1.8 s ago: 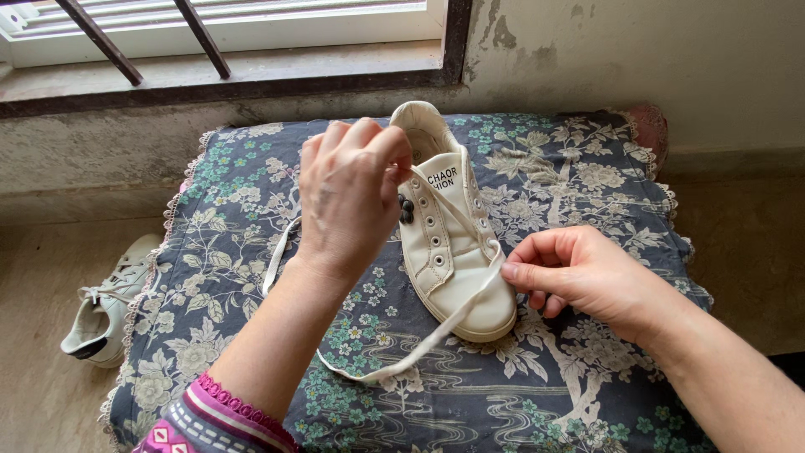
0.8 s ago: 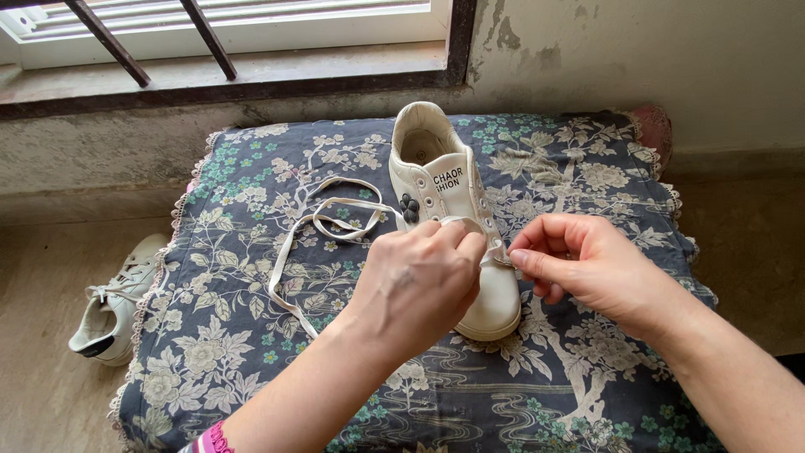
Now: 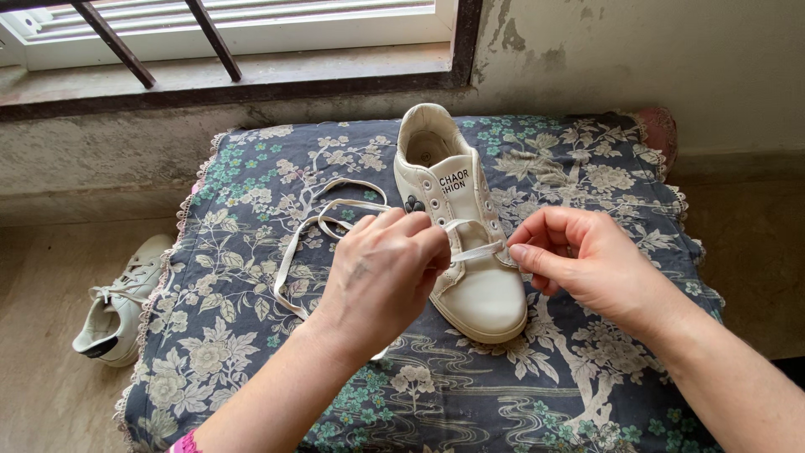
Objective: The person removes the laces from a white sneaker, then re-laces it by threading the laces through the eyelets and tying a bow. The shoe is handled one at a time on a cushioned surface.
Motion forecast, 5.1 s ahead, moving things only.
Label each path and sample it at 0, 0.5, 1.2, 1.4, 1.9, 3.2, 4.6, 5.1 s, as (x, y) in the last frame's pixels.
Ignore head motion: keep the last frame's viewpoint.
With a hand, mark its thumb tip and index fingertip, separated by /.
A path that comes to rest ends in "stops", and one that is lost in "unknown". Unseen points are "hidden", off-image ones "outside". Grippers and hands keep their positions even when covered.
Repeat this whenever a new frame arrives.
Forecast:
white flat shoelace: (475, 253) (461, 258) (437, 299) (442, 300) (443, 279) (295, 417) outside outside
left hand: (435, 260)/(430, 262) (435, 286)/(439, 276) (434, 305)/(437, 282) (426, 321)/(417, 316) (394, 294)/(377, 286) (158, 246)/(197, 210) outside (473, 314)/(466, 307)
right hand: (515, 251)/(512, 256) (480, 261)/(470, 232) (443, 310)/(436, 292) (465, 308)/(479, 294) (479, 303)/(502, 302) outside (539, 379)/(505, 276) (509, 330)/(513, 293)

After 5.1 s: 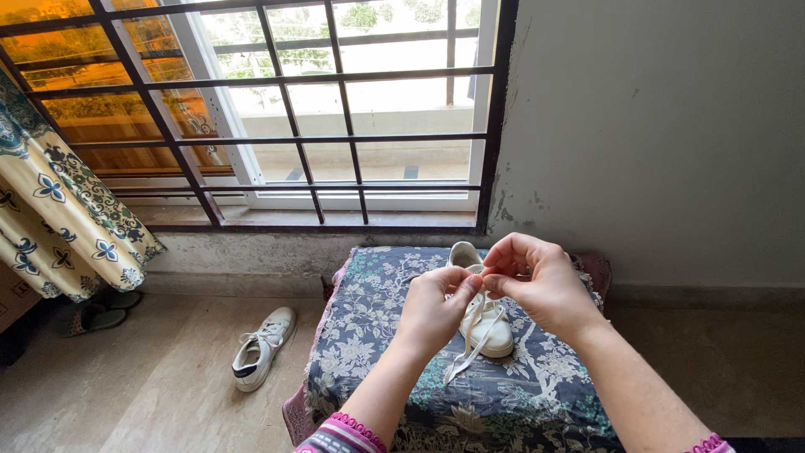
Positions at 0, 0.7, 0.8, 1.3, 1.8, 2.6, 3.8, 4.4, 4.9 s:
white sneaker with black flower charm: (483, 312) (483, 312) (483, 312) (483, 312) (483, 312) (483, 312) (478, 294) stops
white flat shoelace: (475, 330) (443, 336) (439, 332) (432, 309) (510, 273) (485, 352) (486, 347) (505, 298) (488, 303)
left hand: (478, 279)/(477, 285) (456, 279)/(457, 288) (451, 279)/(452, 287) (434, 254)/(434, 261) (459, 266)/(459, 273) (467, 313)/(461, 320) (474, 303)/(480, 289) (470, 297)/(471, 294) (469, 298)/(473, 291)
right hand: (486, 276)/(487, 268) (479, 289)/(481, 278) (469, 304)/(470, 290) (454, 296)/(459, 295) (542, 218)/(547, 205) (488, 305)/(486, 307) (486, 308)/(488, 307) (557, 264)/(558, 266) (492, 309)/(489, 294)

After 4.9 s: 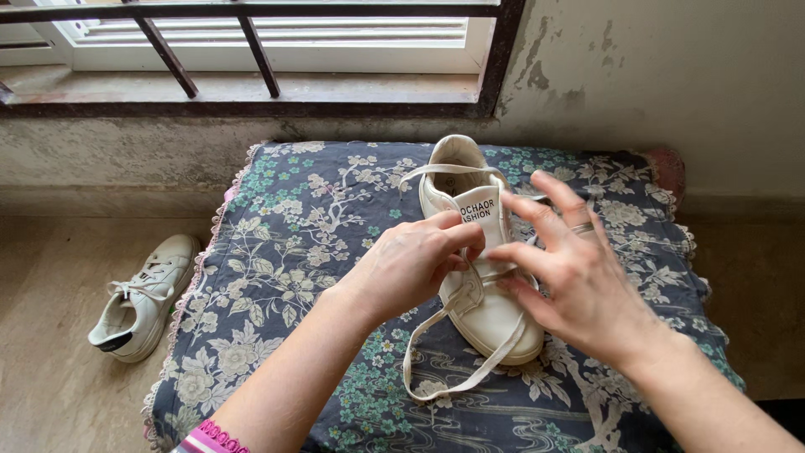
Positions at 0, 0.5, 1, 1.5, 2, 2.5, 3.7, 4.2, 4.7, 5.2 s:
white sneaker with black flower charm: (484, 254) (487, 252) (487, 250) (483, 253) (488, 254) (487, 251) (486, 255) (485, 257) (472, 271) (472, 271)
white flat shoelace: (497, 274) (508, 249) (510, 248) (504, 253) (509, 245) (517, 247) (499, 268) (493, 245) (502, 226) (505, 227)
left hand: (461, 262)/(470, 251) (462, 262)/(468, 251) (454, 261)/(467, 249) (459, 264)/(465, 251) (459, 265)/(466, 252) (463, 266)/(468, 251) (463, 268)/(470, 258) (458, 267)/(463, 256) (481, 213)/(481, 234) (467, 191)/(469, 206)
right hand: (504, 284)/(499, 258) (554, 220)/(558, 213) (551, 236)/(556, 191) (487, 292)/(486, 277) (549, 216)/(553, 209) (541, 234)/(563, 182) (501, 245)/(506, 239) (507, 223)/(506, 212) (512, 218)/(524, 191) (528, 248)/(545, 253)

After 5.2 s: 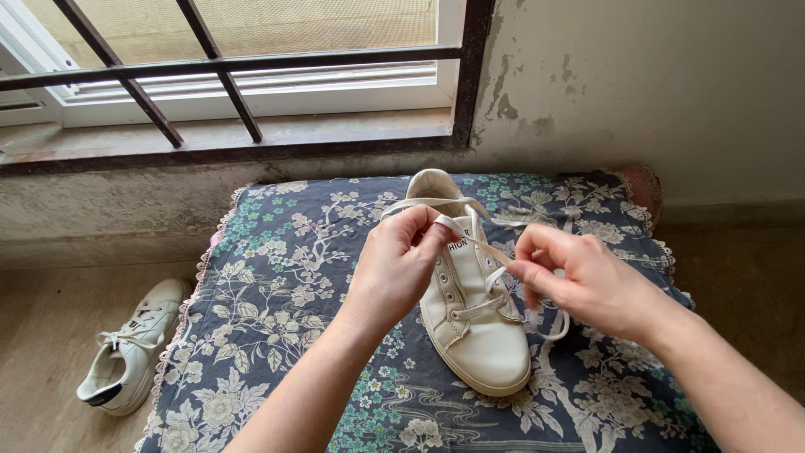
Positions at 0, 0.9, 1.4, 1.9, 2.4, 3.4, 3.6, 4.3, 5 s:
white flat shoelace: (488, 252) (598, 155) hidden hidden hidden (537, 118) (444, 139) (468, 300) (468, 335)
left hand: (447, 221)/(452, 234) (508, 98)/(532, 160) unknown
right hand: (513, 271)/(530, 275) (683, 225)/(667, 262) unknown

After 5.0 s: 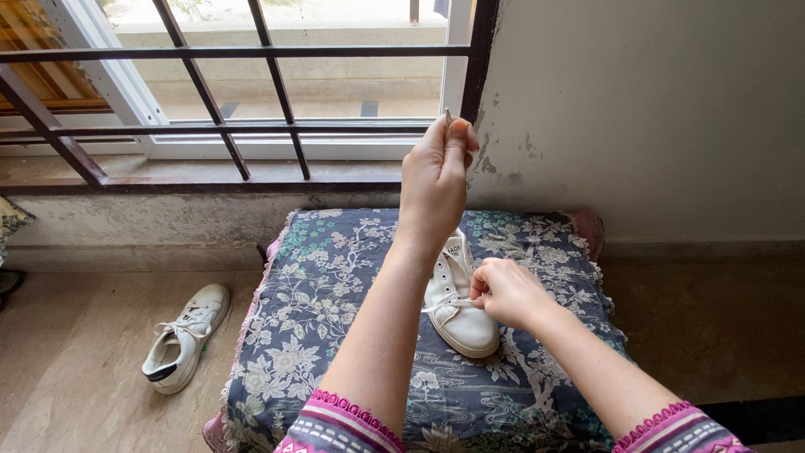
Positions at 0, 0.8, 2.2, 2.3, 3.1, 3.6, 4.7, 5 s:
white flat shoelace: (455, 297) (441, 306) (466, 282) (463, 285) (467, 298) (454, 285) (463, 268) (461, 181)
left hand: (460, 125)/(473, 144) (467, 132)/(477, 152) (462, 145)/(472, 166) (463, 144)/(471, 165) (465, 147)/(473, 170) (463, 130)/(473, 153) (472, 130)/(483, 151) (408, 42)/(432, 68)
right hand: (481, 304)/(479, 301) (465, 305)/(445, 297) (465, 264)/(470, 245) (475, 291)/(476, 273) (488, 312)/(494, 307) (453, 275)/(460, 263) (441, 260)/(443, 222) (469, 186)/(466, 192)

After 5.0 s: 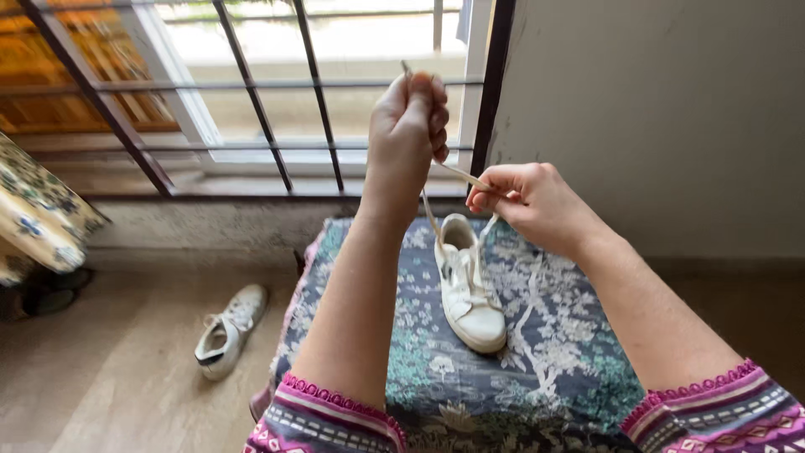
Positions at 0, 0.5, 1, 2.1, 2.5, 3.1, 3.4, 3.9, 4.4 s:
white flat shoelace: (468, 195) (482, 178) (508, 227) (492, 175) (416, 247) (463, 288) (419, 242) (418, 246) (414, 249)
left hand: (421, 83)/(441, 103) outside/(535, 20) outside/(561, 5) outside (404, 71)/(400, 73) (461, 248)/(463, 240) (476, 298)/(475, 287) (476, 299)/(478, 293) (479, 301)/(481, 292)
right hand: (477, 200)/(475, 205) (482, 155)/(498, 109) (498, 86)/(500, 91) (488, 273)/(492, 275) (503, 281)/(497, 278) (496, 311)/(490, 303) (500, 309)/(495, 300) (482, 297)/(499, 319) (497, 307)/(502, 318)

